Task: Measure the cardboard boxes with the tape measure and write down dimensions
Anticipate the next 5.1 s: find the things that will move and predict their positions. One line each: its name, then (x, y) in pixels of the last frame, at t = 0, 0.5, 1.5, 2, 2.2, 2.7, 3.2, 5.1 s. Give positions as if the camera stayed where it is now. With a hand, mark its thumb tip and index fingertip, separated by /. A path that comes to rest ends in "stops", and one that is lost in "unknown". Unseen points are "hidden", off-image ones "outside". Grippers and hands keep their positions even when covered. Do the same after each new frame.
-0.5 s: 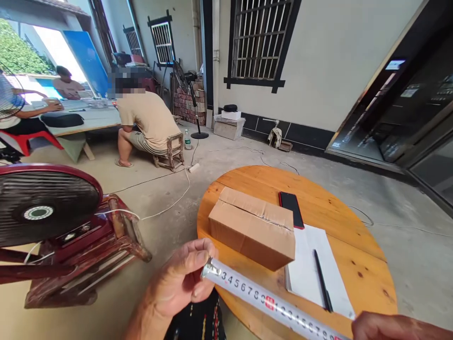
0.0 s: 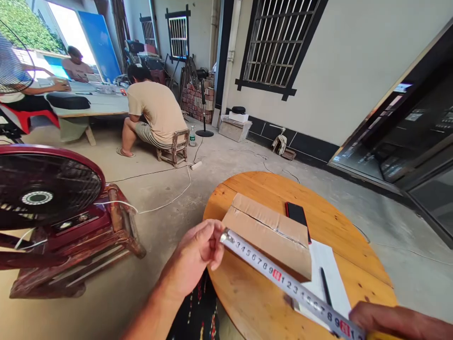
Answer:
brown cardboard box: (269, 236) (269, 236) (269, 236) (269, 236) (269, 236) (272, 223) (259, 225) (265, 228)
yellow tape measure: (379, 335) (354, 260) (361, 317) outside outside (325, 261) (321, 263) (283, 329)
left hand: (214, 226)/(221, 232) (229, 218)/(221, 203) unknown

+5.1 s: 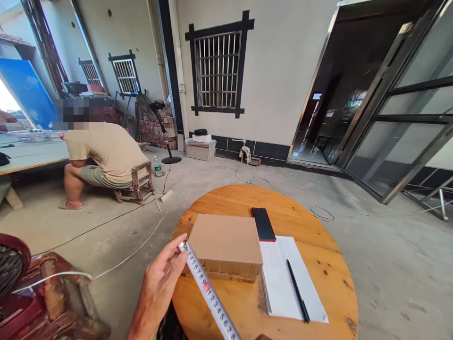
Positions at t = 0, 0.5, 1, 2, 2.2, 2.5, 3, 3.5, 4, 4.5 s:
yellow tape measure: (244, 337) (251, 297) (217, 239) (221, 233) stops
black pen: (297, 290) (297, 290) (297, 290) (307, 291) (317, 275) (321, 271) (296, 258) (291, 262) stops
left hand: (185, 251)/(183, 235) (201, 259)/(197, 247) (202, 235)/(208, 229) (290, 317)/(291, 315) (280, 311)/(284, 313) (275, 293)/(278, 299) (275, 289)/(278, 282) (272, 290)/(277, 289) (271, 291)/(276, 296) (272, 290)/(277, 294)

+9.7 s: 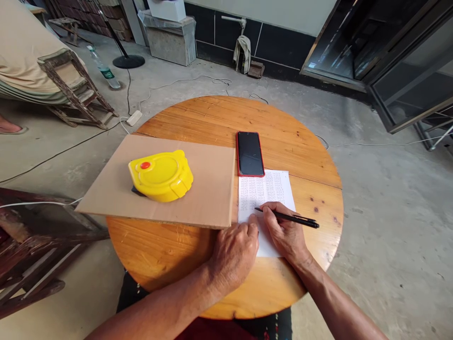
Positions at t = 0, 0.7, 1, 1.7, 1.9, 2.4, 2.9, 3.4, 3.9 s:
black pen: (287, 217) (293, 217) (293, 215) (289, 215) (289, 215) (290, 216) (299, 211) (279, 218) (282, 231)
left hand: (249, 232)/(253, 224) (249, 232)/(255, 219) (250, 231)/(255, 217) (249, 232)/(255, 218) (249, 232)/(255, 218) (249, 232)/(255, 218) (251, 232)/(256, 217) (246, 262)/(254, 249) (117, 285)/(129, 259)
right hand: (266, 209)/(260, 211) (270, 208)/(265, 212) (270, 206)/(265, 211) (267, 207)/(262, 211) (268, 207)/(262, 211) (268, 207)/(263, 212) (278, 200)/(274, 195) (288, 216)/(271, 203) (293, 217)/(279, 204)

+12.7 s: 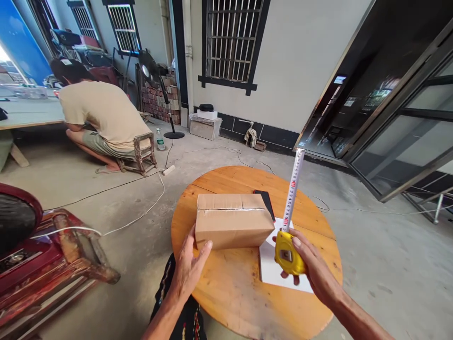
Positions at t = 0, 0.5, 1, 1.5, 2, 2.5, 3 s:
brown cardboard box: (233, 221) (221, 207) (216, 200) (218, 210) stops
yellow tape measure: (290, 253) (263, 212) (254, 204) (254, 277) (245, 278) (264, 302) (242, 261)
left hand: (207, 241)/(199, 224) (195, 218)/(186, 203) (195, 212)/(187, 199) (195, 228)/(192, 214) (193, 226)/(193, 214) (175, 221)/(174, 206) (206, 239)/(207, 233)
right hand: (293, 237)/(284, 230) (264, 200)/(258, 197) (253, 190)/(249, 195) (245, 240)/(239, 262) (235, 240)/(229, 269) (252, 302)/(244, 288) (235, 280)/(239, 246)

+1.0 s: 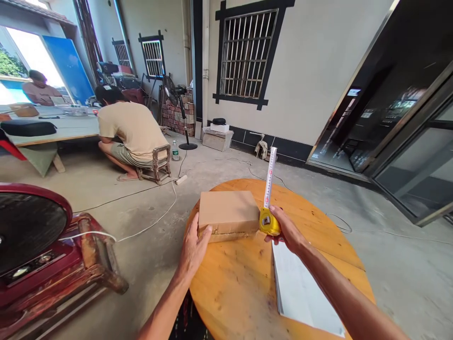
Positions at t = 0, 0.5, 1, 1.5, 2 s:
brown cardboard box: (229, 214) (230, 225) stops
yellow tape measure: (269, 222) (272, 308) (262, 308) outside (258, 287)
left hand: (208, 226)/(201, 211) (208, 244)/(205, 228) (206, 242)/(206, 228) (190, 236)/(189, 220) (220, 258)/(221, 251)
right hand: (268, 207)/(263, 212) (261, 262)/(253, 287) (250, 261)/(244, 294) (272, 339)/(261, 320) (251, 309)/(254, 268)

